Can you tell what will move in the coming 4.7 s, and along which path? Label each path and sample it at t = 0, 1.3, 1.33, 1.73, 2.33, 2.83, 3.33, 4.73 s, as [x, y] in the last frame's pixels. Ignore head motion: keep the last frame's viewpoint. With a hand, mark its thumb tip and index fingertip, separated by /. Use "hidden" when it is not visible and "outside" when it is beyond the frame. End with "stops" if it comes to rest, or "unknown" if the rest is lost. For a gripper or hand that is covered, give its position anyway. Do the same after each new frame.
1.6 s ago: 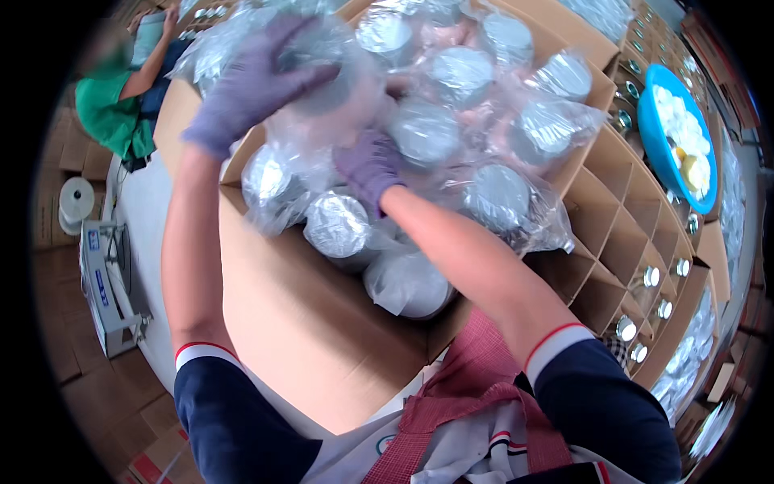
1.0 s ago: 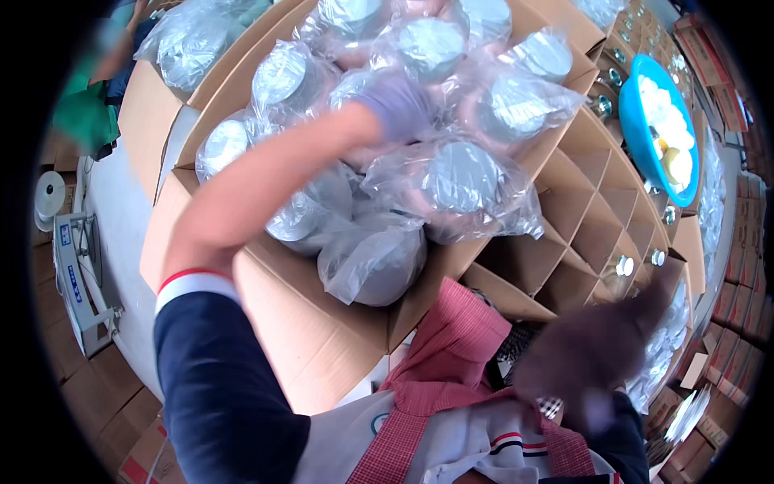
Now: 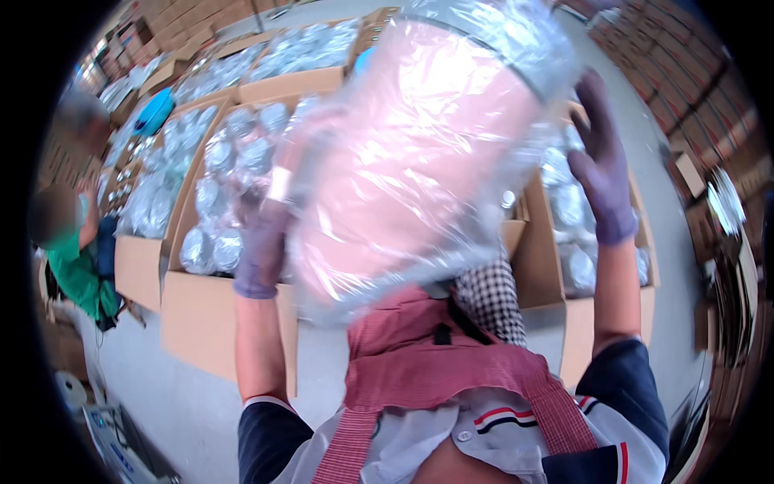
pink thermos in plastic bag: [417, 163] [509, 222] [502, 216] [508, 198] [518, 241] [518, 241] [487, 250] [498, 197]
grey thermos base cap: [496, 42] [522, 169] [522, 171] [520, 140] [525, 139] hidden hidden [507, 136]
silver glass thermos liner: [458, 160] [458, 160] [458, 160] [461, 161] [464, 163] [480, 78] [531, 130] hidden
left hand: [285, 197]/[287, 176] [491, 133]/[493, 119] [485, 129]/[485, 116] [501, 97]/[505, 87] [478, 140]/[478, 140] [537, 99]/[541, 79] [511, 123]/[526, 90] [490, 143]/[500, 124]
right hand: [562, 149]/[573, 96] [545, 139]/[519, 138] [543, 139]/[519, 134] [547, 131]/[517, 127] [545, 155]/[536, 157] [554, 174]/[549, 167] [566, 147]/[552, 129] [548, 122]/[521, 125]

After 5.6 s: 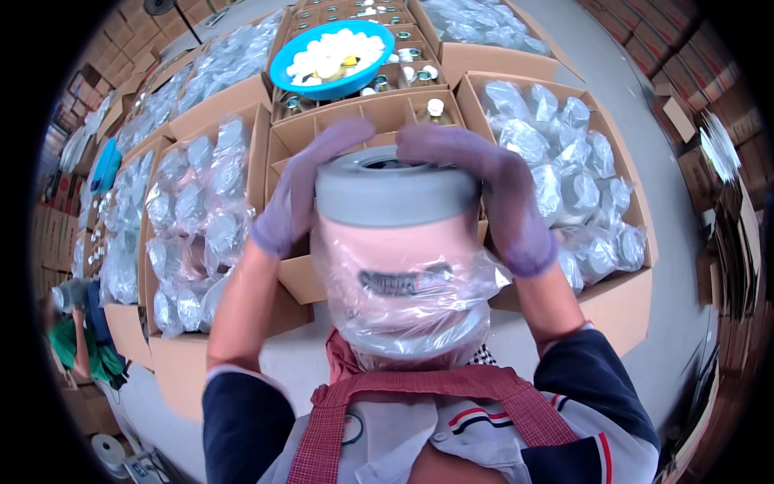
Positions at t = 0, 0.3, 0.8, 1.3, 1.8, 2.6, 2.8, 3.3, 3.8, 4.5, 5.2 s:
pink thermos in plastic bag: [405, 278] [405, 266] [407, 302] [393, 291] [158, 286] [188, 245] stops
pink thermos in plastic bag: [224, 238] [224, 238] [224, 238] [224, 238] [224, 238] [240, 248] [247, 267] [228, 229] [340, 240] [391, 313] [467, 252]
grey thermos base cap: [397, 184] [403, 177] [431, 183] [466, 192] hidden hidden hidden hidden hidden hidden hidden
grey thermos base cap: hidden hidden hidden hidden hidden hidden hidden hidden [561, 152] [346, 268] [351, 123]
left hand: [336, 164]/[365, 131] [356, 168]/[377, 140] [360, 243]/[369, 201] [330, 313]/[330, 287] [194, 309]/[193, 303] [245, 250]/[246, 235] [262, 238]/[262, 235] [231, 197]/[226, 194] [177, 265]/[177, 224] [318, 227]/[351, 188] [473, 161]/[480, 84]
right hand: [506, 121]/[426, 132] [509, 111]/[435, 136] [512, 206]/[481, 149] [493, 161]/[487, 165] [291, 221]/[291, 219] [383, 222]/[383, 207] [370, 224]/[371, 207] [393, 235]/[398, 221] [522, 229]/[529, 155] [402, 191]/[404, 184] [601, 147]/[531, 115]

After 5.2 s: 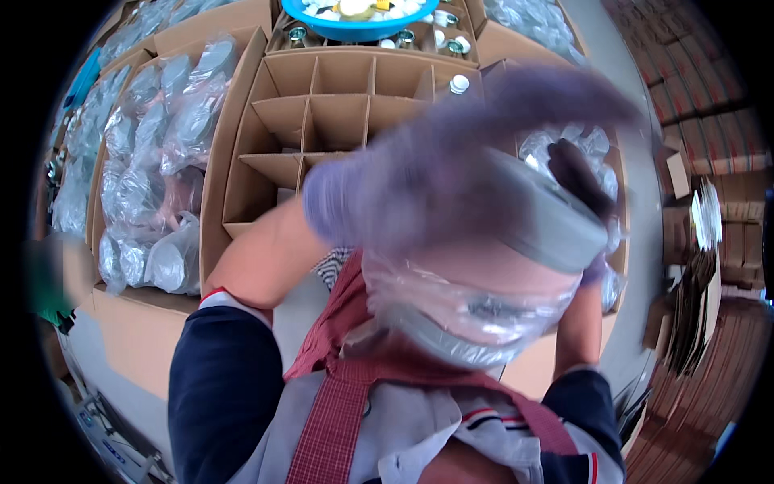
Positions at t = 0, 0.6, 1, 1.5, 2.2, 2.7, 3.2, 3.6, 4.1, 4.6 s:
pink thermos in plastic bag: [472, 284] [449, 280] [449, 280] [435, 412] [467, 311] [467, 311] [455, 311] [437, 344] [430, 370] [419, 350]
grey thermos base cap: [538, 212] [508, 116] [480, 147] [471, 143] [464, 140] [562, 118] [498, 221] [484, 273] [481, 312] [467, 303]
silver glass thermos liner: hidden hidden [421, 136] [705, 181] [448, 238] [448, 238] hidden hidden hidden hidden
left hand: [558, 229]/[601, 128] [420, 157]/[423, 148] [435, 121]/[439, 70] unknown
right hand: [653, 231]/[597, 160] [514, 123]/[519, 107] [521, 166]/[527, 157] [590, 142]/[557, 30] [444, 148]/[453, 118] [593, 145]/[552, 108] [565, 161]/[491, 156] [545, 232]/[495, 236] [532, 247]/[484, 253] [547, 260]/[502, 227]

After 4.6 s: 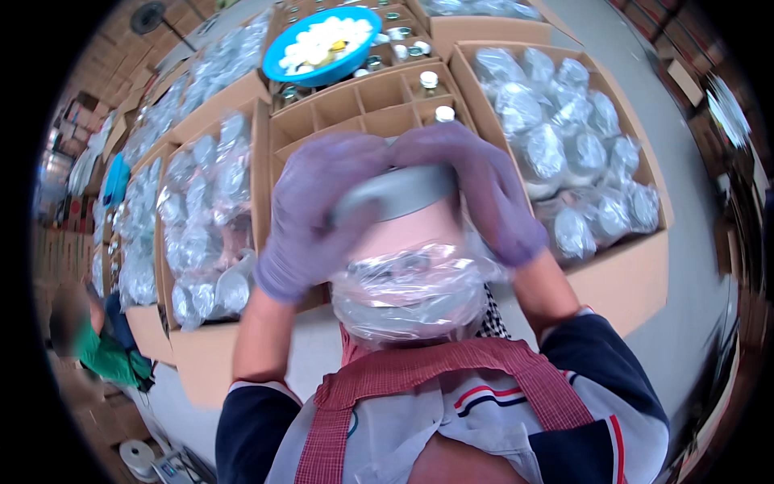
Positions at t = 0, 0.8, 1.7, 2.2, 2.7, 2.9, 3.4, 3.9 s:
pink thermos in plastic bag: [405, 260] [383, 345] [191, 253] [245, 231] [239, 231] stops
grey thermos base cap: [397, 188] [345, 220] hidden hidden hidden hidden hidden hidden
left hand: [380, 189]/[383, 149] [286, 84]/[323, 45] [196, 290]/[195, 283] [254, 258]/[249, 247] [229, 222]/[215, 213] [254, 186]/[248, 173] [544, 194]/[538, 172] [319, 211]/[324, 204]
right hand: [455, 139]/[421, 139] [383, 205]/[371, 143] [294, 183]/[296, 189] [235, 242]/[217, 217] [399, 199]/[400, 181] [571, 149]/[571, 150] [552, 167]/[546, 154] [613, 162]/[610, 151]

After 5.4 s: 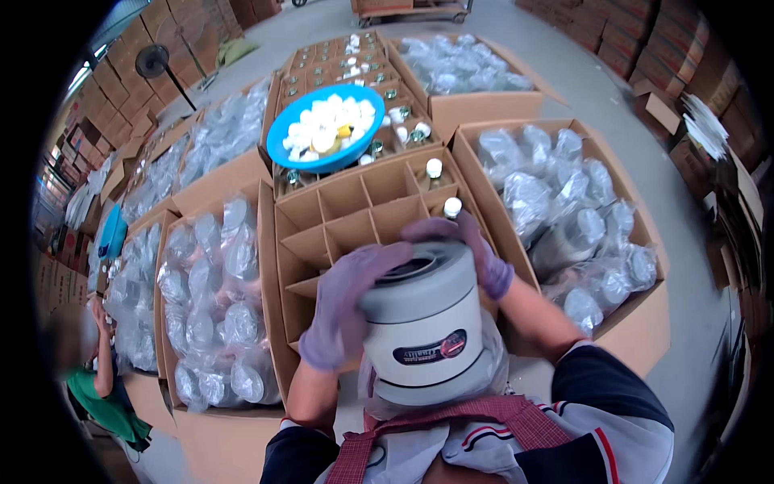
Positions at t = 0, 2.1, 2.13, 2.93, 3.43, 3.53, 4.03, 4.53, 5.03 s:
grey thermos base cap: [417, 276] [315, 315] [315, 315] [340, 249] [326, 150] [310, 145] [430, 147] [423, 151] [355, 179]
silver glass thermos liner: [452, 214] [308, 111] [315, 126] [410, 290] stops
left hand: [386, 292]/[395, 257] [203, 89]/[248, 68] [224, 102]/[259, 80] [315, 267]/[293, 250] [302, 160]/[261, 123] [320, 152]/[251, 109] [415, 217]/[417, 126] [405, 200]/[412, 118] [325, 244]/[333, 184]
right hand: [457, 208]/[413, 238] [405, 87]/[370, 49] [420, 107]/[385, 75] [371, 220]/[354, 225] [345, 166]/[311, 121] [343, 155]/[318, 90] [396, 157]/[391, 112] [414, 152]/[395, 136] [465, 147]/[431, 180]

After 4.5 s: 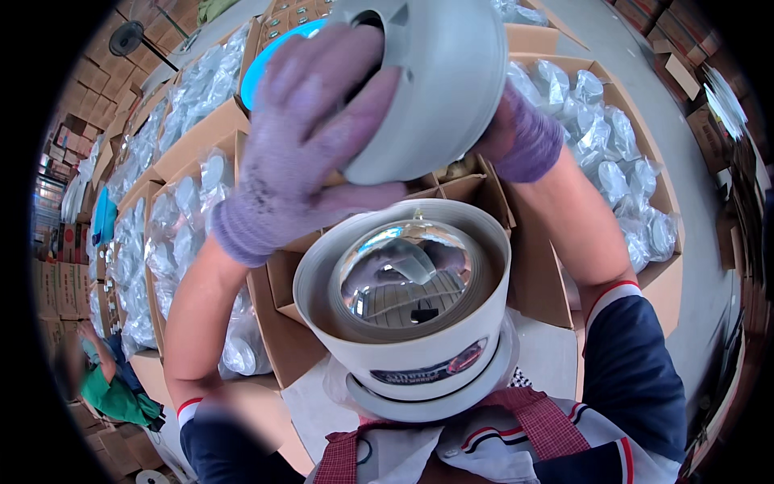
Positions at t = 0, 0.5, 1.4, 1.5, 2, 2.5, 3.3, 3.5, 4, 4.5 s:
white thermos in plastic bag: [411, 339] [411, 339] [422, 351] [409, 348] [420, 335] [431, 329] [482, 467] [504, 425] [411, 386] [570, 336]
grey thermos base cap: [417, 85] [329, 128] [408, 279] [393, 278] [368, 291] [366, 295] outside outside [357, 406] hidden
left hand: [391, 157]/[392, 33] [281, 227]/[293, 138] [384, 326]/[390, 270] [370, 312]/[365, 256] [323, 252]/[329, 205] [366, 279]/[364, 250] outside [516, 468]/[528, 476] [378, 356]/[355, 327] [404, 219]/[407, 204]
right hand: [404, 87]/[380, 67] [479, 82]/[432, 125] [483, 206]/[440, 243] [461, 209]/[416, 244] [526, 197]/[434, 181] [494, 143]/[440, 175] [601, 451]/[576, 458] [618, 394]/[605, 386] [505, 281]/[486, 242] [581, 345]/[594, 313]

